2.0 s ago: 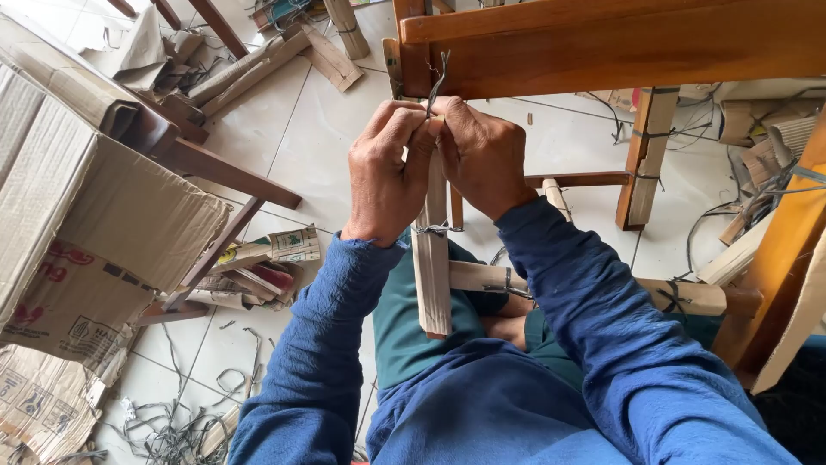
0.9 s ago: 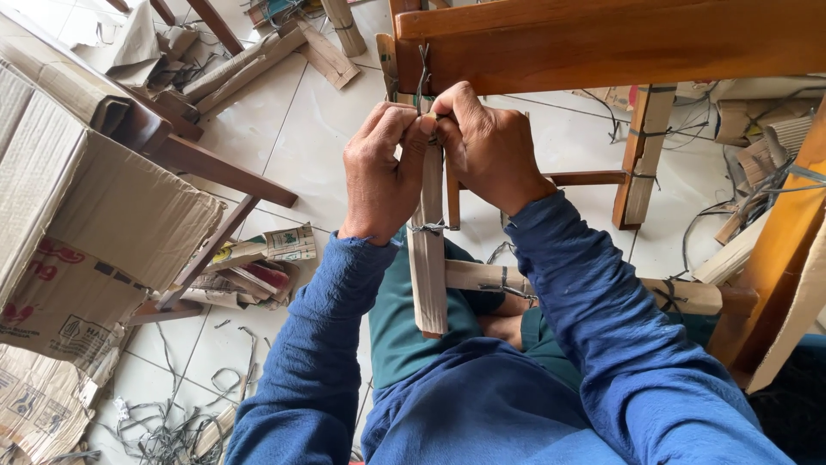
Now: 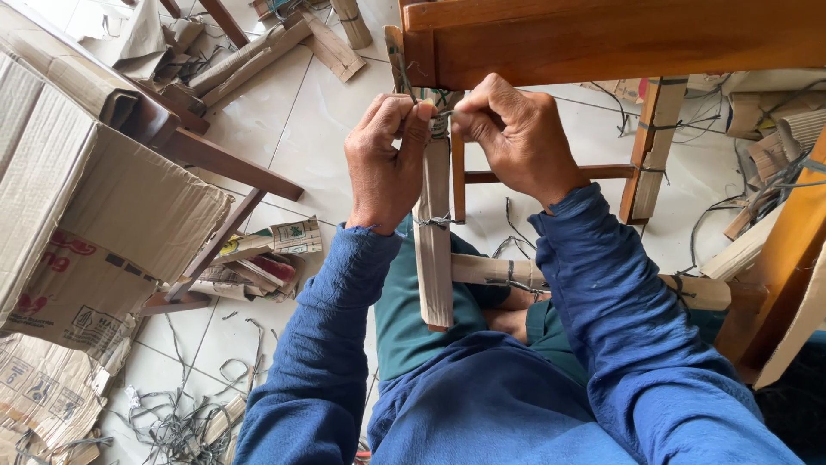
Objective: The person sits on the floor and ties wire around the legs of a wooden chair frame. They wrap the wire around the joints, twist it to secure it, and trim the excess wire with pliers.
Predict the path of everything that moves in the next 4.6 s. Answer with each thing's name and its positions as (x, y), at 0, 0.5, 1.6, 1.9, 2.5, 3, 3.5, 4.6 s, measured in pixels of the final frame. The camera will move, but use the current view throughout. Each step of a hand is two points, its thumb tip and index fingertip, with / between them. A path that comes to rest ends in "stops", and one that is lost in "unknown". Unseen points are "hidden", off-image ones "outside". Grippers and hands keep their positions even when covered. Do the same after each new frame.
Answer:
gray tie wire: (438, 114) (424, 114) (442, 130) (449, 110) (456, 105) (464, 109) (454, 102) (436, 130)
left hand: (424, 105)/(421, 127) (371, 103)/(385, 123) (424, 116)/(418, 133) (441, 113)/(429, 122) (463, 115)/(448, 122) (447, 115)/(443, 122) (455, 119)/(441, 132) (435, 128)/(428, 115)
right hand: (453, 113)/(462, 116) (480, 121)/(488, 134) (458, 134)/(459, 140) (506, 125)/(508, 137) (469, 82)/(473, 87) (508, 88)/(505, 101) (477, 104)/(472, 82) (453, 159)/(444, 170)

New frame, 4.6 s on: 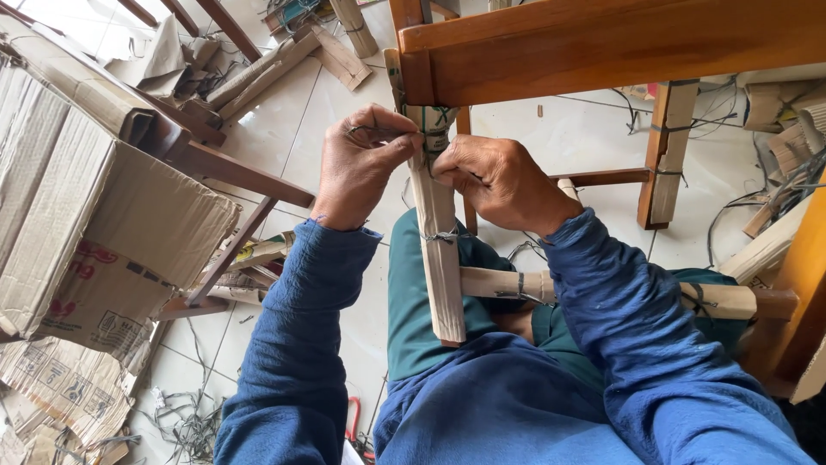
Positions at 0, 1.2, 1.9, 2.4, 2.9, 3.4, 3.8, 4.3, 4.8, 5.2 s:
left hand: (425, 140)/(417, 128) (412, 131)/(411, 120) (423, 158)/(427, 150) (421, 150)/(422, 152) (419, 141)/(419, 135) (414, 153)/(411, 151) (421, 150)/(419, 152) (419, 149)/(421, 148) (416, 142)/(424, 130) (395, 135)/(404, 127)
right hand: (441, 170)/(432, 180) (446, 165)/(423, 159) (436, 120)/(414, 110) (428, 134)/(426, 127) (431, 138)/(429, 135) (429, 139)/(424, 135) (428, 137)/(423, 137) (431, 127)/(412, 122) (433, 134)/(426, 128) (438, 148)/(436, 142)

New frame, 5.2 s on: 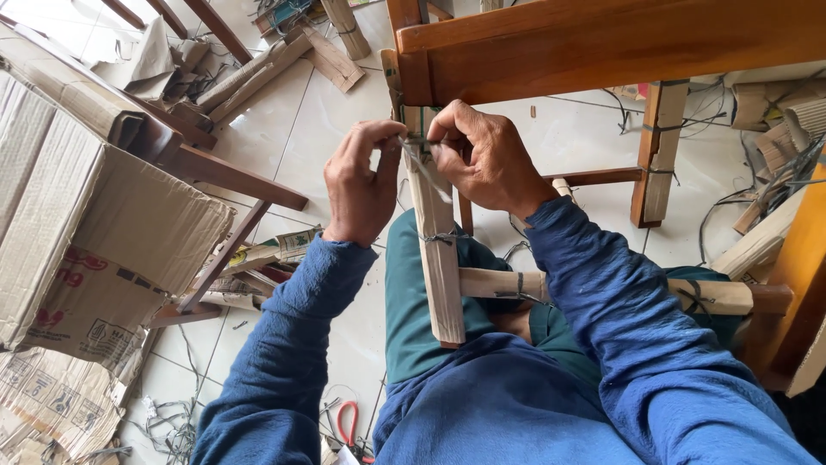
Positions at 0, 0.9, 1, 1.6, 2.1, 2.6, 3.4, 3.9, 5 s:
gray tie wire: (419, 146) (433, 145) (435, 144) (485, 98) (449, 135) (451, 149) (438, 157) (446, 134) (438, 143)
left hand: (392, 135)/(402, 127) (403, 122)/(408, 136) (406, 121)/(411, 133) (484, 92)/(486, 103) (437, 145)/(455, 116) (436, 151)/(443, 151) (432, 170)/(442, 163) (433, 131)/(432, 127) (428, 125)/(433, 133)
right hand: (435, 147)/(433, 141) (462, 142)/(461, 152) (456, 141)/(454, 147) (464, 124)/(460, 148) (460, 122)/(451, 149) (464, 119)/(453, 150) (441, 105)/(439, 140) (490, 121)/(475, 128) (448, 152)/(448, 147)

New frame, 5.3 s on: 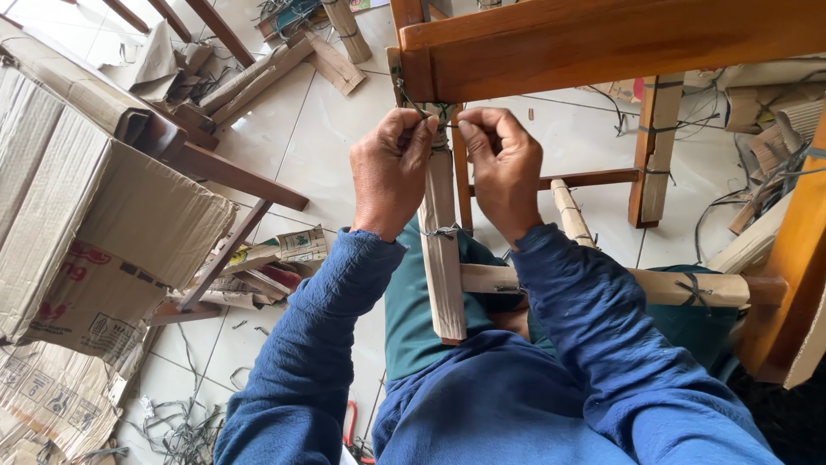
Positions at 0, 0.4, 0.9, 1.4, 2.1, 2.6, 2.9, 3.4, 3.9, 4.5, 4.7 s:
left hand: (426, 120)/(431, 127) (428, 123)/(434, 127) (417, 143)/(423, 104) (427, 139)/(418, 105) (430, 142)/(411, 100) (429, 143)/(410, 103) (428, 143)/(411, 109) (400, 155)/(408, 132) (417, 154)/(419, 146) (425, 156)/(421, 138) (426, 152)/(422, 131)
right hand: (469, 119)/(462, 116) (453, 132)/(452, 133) (451, 136)/(444, 133) (450, 140)/(441, 135) (453, 141)/(443, 132) (452, 141)/(447, 129) (439, 143)/(424, 135) (470, 55)/(480, 74) (470, 69)/(459, 91) (453, 125)/(449, 125) (461, 123)/(463, 126)

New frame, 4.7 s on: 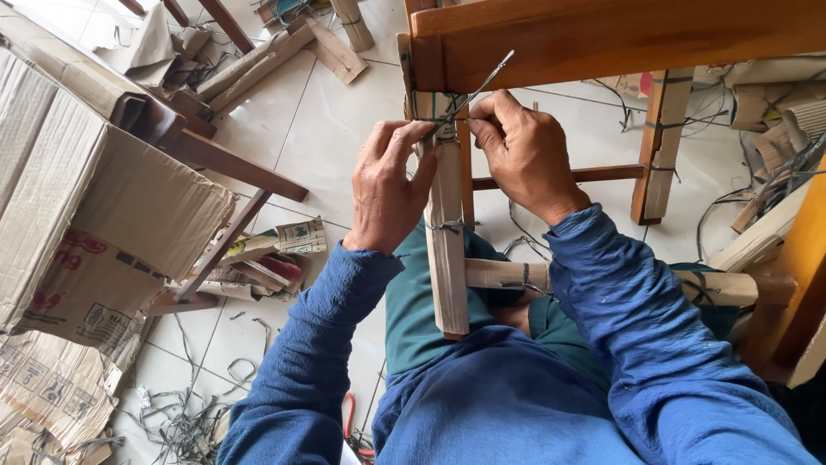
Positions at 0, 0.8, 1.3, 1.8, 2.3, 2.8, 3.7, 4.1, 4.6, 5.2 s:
wooden chair frame: (626, 56) (626, 56) (626, 56) (626, 56) (626, 56) (631, 74) (637, 56) (645, 47) (641, 49) (651, 44)
left hand: (435, 144)/(432, 123) (432, 134)/(433, 121) (421, 125)/(429, 128) (421, 130)/(427, 140) (442, 186)/(409, 150) (484, 254)/(431, 217) (477, 248)/(444, 220) (479, 248)/(443, 215) (477, 248)/(445, 221) (458, 151)/(457, 162)
right hand: (472, 116)/(474, 119) (488, 129)/(489, 134) (480, 81)/(462, 114) (490, 47)/(490, 101) (501, 124)/(512, 79) (557, 250)/(563, 235) (559, 252)/(562, 243) (556, 264)/(565, 242) outside outside

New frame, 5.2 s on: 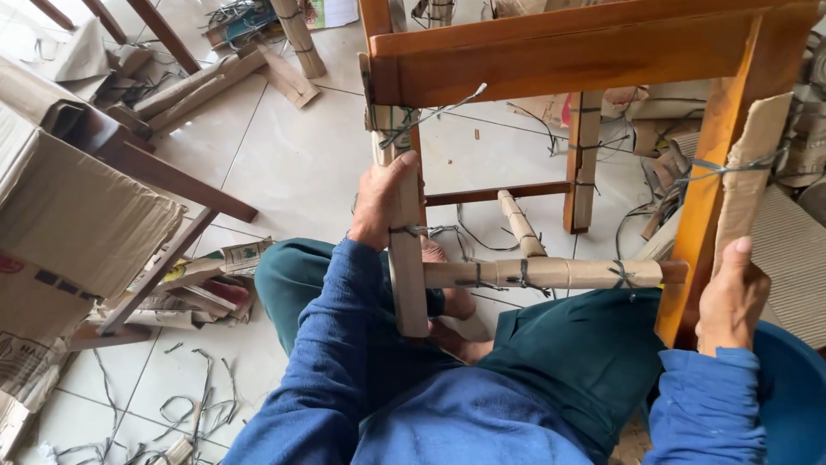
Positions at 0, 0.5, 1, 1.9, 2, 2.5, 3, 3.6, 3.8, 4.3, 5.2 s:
wooden chair frame: (565, 75) (561, 59) (535, 53) (523, 69) (520, 62) (521, 60) (544, 48) (559, 42) (567, 39) (559, 40) (598, 22)
left hand: (413, 157)/(411, 169) (409, 137)/(413, 159) (392, 98)/(400, 104) (393, 100)/(384, 104) (393, 100)/(370, 92) (652, 167)/(611, 138) (686, 165)/(672, 147) (682, 189)/(659, 181) (682, 179)/(649, 171) (677, 179)/(640, 173) (655, 190)/(628, 184)
right hand: (752, 237)/(725, 288) (729, 219)/(704, 263) (681, 182)/(653, 182) (707, 175)/(675, 170) (692, 173)/(685, 167) (689, 169)/(658, 167) (695, 170)/(659, 172) (671, 186)/(642, 209) (672, 183)/(637, 201) (676, 181)/(640, 196) (666, 189)/(634, 203)

